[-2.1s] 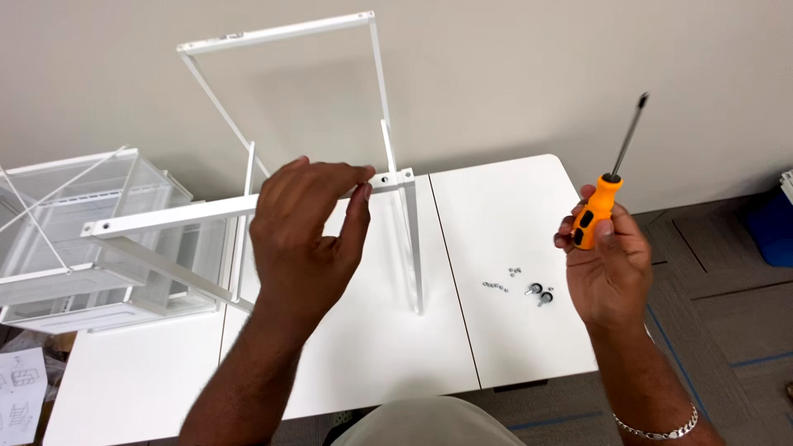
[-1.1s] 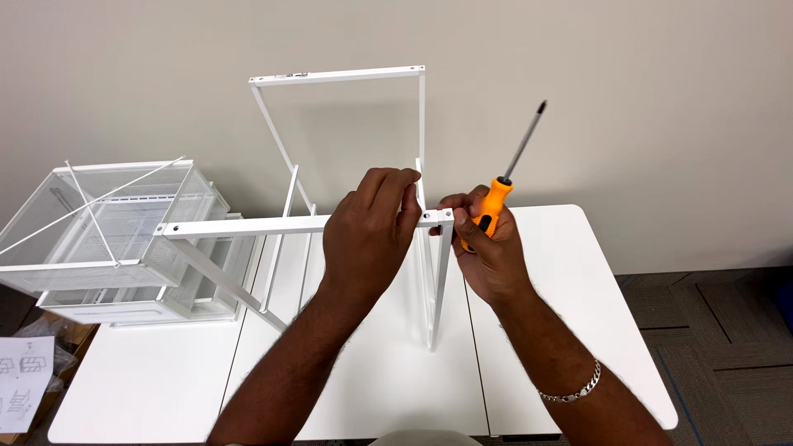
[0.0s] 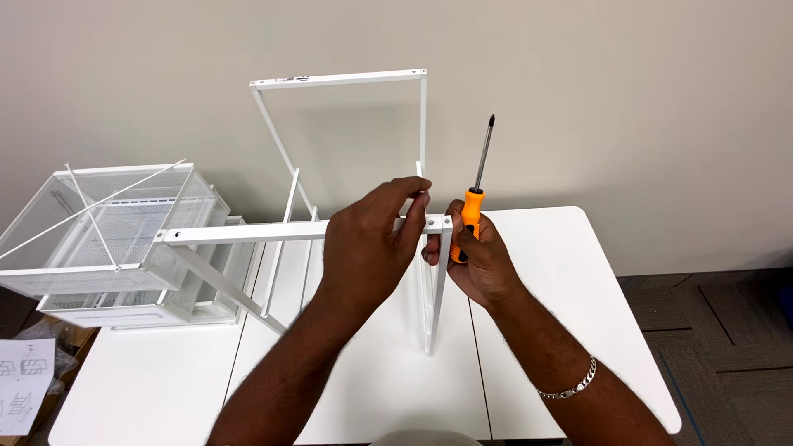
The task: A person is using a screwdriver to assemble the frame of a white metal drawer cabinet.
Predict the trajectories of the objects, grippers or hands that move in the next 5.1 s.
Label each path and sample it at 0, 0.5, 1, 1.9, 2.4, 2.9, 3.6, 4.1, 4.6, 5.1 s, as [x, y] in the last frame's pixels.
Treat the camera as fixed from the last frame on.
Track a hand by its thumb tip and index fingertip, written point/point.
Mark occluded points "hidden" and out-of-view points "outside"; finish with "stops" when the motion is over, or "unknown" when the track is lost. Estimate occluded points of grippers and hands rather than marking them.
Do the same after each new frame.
orange-handled screwdriver: [473, 201] [471, 199] [470, 200] [472, 197] [511, 172] [592, 88] [489, 149] [466, 154] [436, 151] [440, 155]
small silver screw: [425, 191] [429, 219] [433, 218] [432, 219] [433, 219] [437, 220] [434, 220] [433, 221] [431, 226] [427, 227]
left hand: [417, 201]/[424, 189] [418, 221]/[429, 220] [420, 222]/[429, 218] [426, 227]/[435, 224] [423, 225]/[433, 190] [433, 222]/[440, 193] [429, 221]/[438, 180] [423, 221]/[440, 180] [415, 224]/[438, 181] [414, 227]/[436, 187]
right hand: [454, 218]/[449, 226] [452, 215]/[449, 222] [451, 212]/[448, 220] [453, 212]/[451, 220] [534, 182]/[526, 176] [642, 79]/[672, 79] [524, 89]/[543, 19] [480, 106]/[476, 35] [416, 110]/[405, 70] [398, 98]/[498, 97]

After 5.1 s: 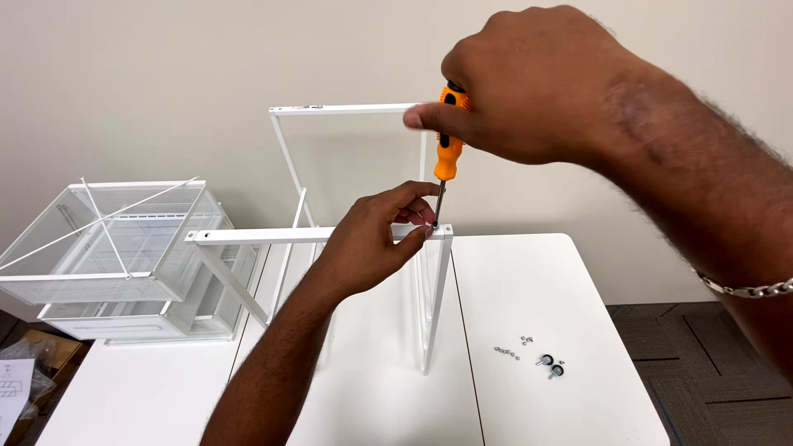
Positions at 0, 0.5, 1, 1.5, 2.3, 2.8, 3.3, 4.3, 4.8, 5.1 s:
orange-handled screwdriver: [446, 164] [441, 155] [435, 155] [428, 155] [430, 157] stops
left hand: [421, 229]/[440, 195] [413, 223]/[439, 199] [405, 214]/[434, 197] [410, 195]/[431, 167] [432, 199]/[434, 189] [428, 199]/[440, 199] [437, 204]/[446, 200] [435, 206]/[445, 182] [434, 205]/[426, 204] [431, 205]/[451, 183]
right hand: [414, 117]/[493, 118] [416, 103]/[471, 103] [412, 112]/[461, 110] [385, 116]/[454, 104] [409, 117]/[443, 91] [393, 118]/[456, 107] [381, 121]/[471, 116] [387, 108]/[466, 116] [382, 104]/[469, 114] [397, 110]/[450, 117]

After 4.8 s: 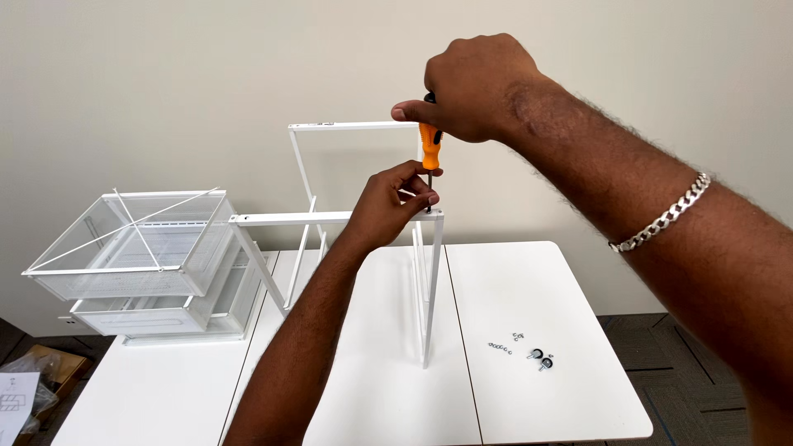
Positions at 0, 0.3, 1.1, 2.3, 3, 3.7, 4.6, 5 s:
orange-handled screwdriver: [431, 156] [435, 156] [432, 154] [428, 152] [428, 153] [426, 155] [576, 194] [581, 337]
left hand: [436, 195]/[429, 195] [433, 195]/[449, 178] [434, 197]/[445, 166] [428, 196]/[434, 181] [430, 197]/[442, 166] [430, 198]/[442, 168] [420, 188]/[433, 181] [479, 271]/[494, 264]
right hand: [396, 112]/[462, 120] [408, 117]/[448, 123] [421, 112]/[452, 109] [413, 111]/[436, 113] [399, 117]/[440, 119] [402, 122]/[434, 111] [590, 156]/[591, 158] [559, 307]/[561, 309]

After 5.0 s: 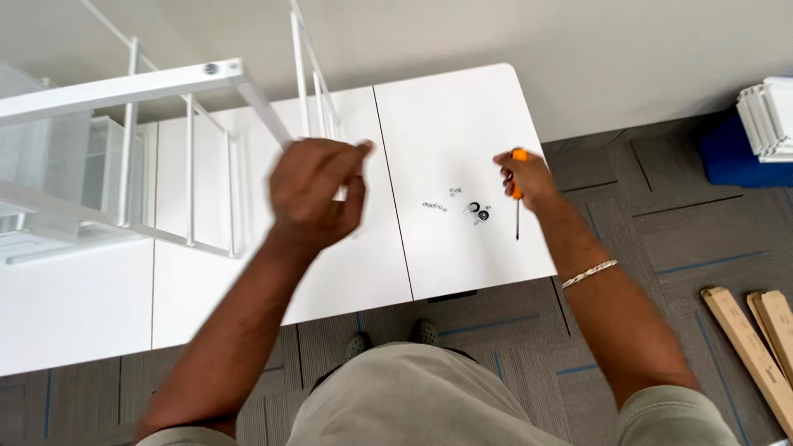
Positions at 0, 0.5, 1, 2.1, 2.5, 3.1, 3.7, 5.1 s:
orange-handled screwdriver: [518, 190] [504, 276] [520, 297] [347, 298] [275, 284] [325, 161] [295, 170] [284, 183]
small silver screw: hidden hidden hidden [288, 262] [110, 283] outside outside outside
left hand: [351, 158]/[370, 146] [450, 203]/[452, 199] [458, 200]/[455, 198] [289, 268]/[291, 261] [116, 287]/[108, 277] outside outside outside
right hand: [498, 158]/[501, 159] [498, 242]/[496, 250] [519, 262]/[515, 269] [331, 283]/[334, 271] [255, 264]/[248, 247] [301, 122]/[304, 73] [274, 126]/[268, 101] [259, 126]/[261, 107]

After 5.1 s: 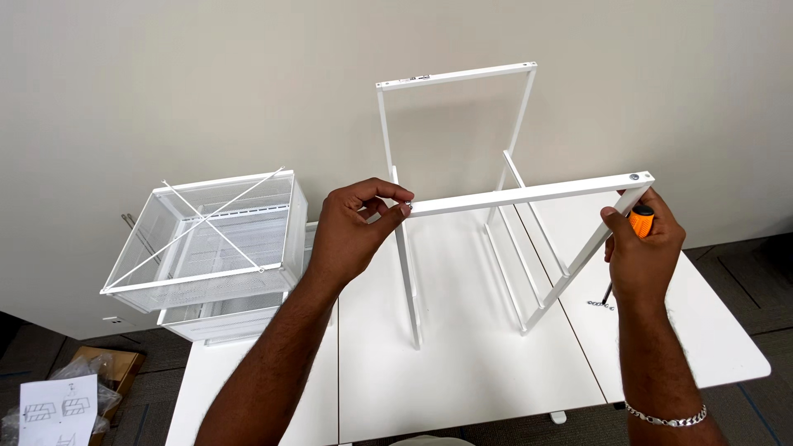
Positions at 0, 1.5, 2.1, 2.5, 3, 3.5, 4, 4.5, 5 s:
orange-handled screwdriver: [627, 250] [622, 249] [622, 248] [621, 248] [655, 236] [441, 135] [408, 137] [397, 139] [399, 134]
small silver screw: [409, 204] [412, 204] [412, 201] [412, 201] [409, 202] [406, 198] [403, 196] [395, 201] [392, 203]
right hand: [607, 210]/[612, 198] [600, 212]/[607, 198] [600, 211]/[608, 197] [600, 211]/[615, 187] [683, 209]/[691, 153] [463, 90]/[475, 45] [400, 98]/[390, 45] [351, 106]/[411, 81] [363, 97]/[416, 76]

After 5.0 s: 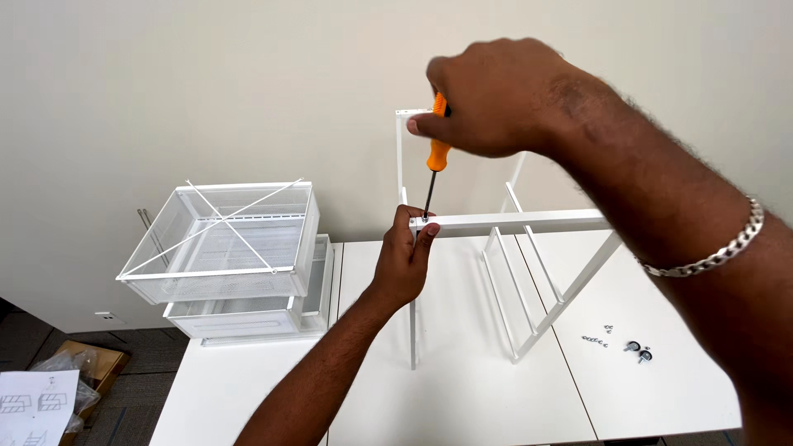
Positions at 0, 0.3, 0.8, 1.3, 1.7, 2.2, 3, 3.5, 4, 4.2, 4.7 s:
right hand: [411, 121]/[458, 106] [415, 130]/[476, 122] [424, 129]/[447, 109] [402, 131]/[464, 125] [399, 120]/[471, 120] [402, 117]/[458, 115] [394, 131]/[455, 117] [418, 125]/[470, 117] [416, 137]/[445, 109] [403, 135]/[476, 127] [396, 124]/[484, 127]

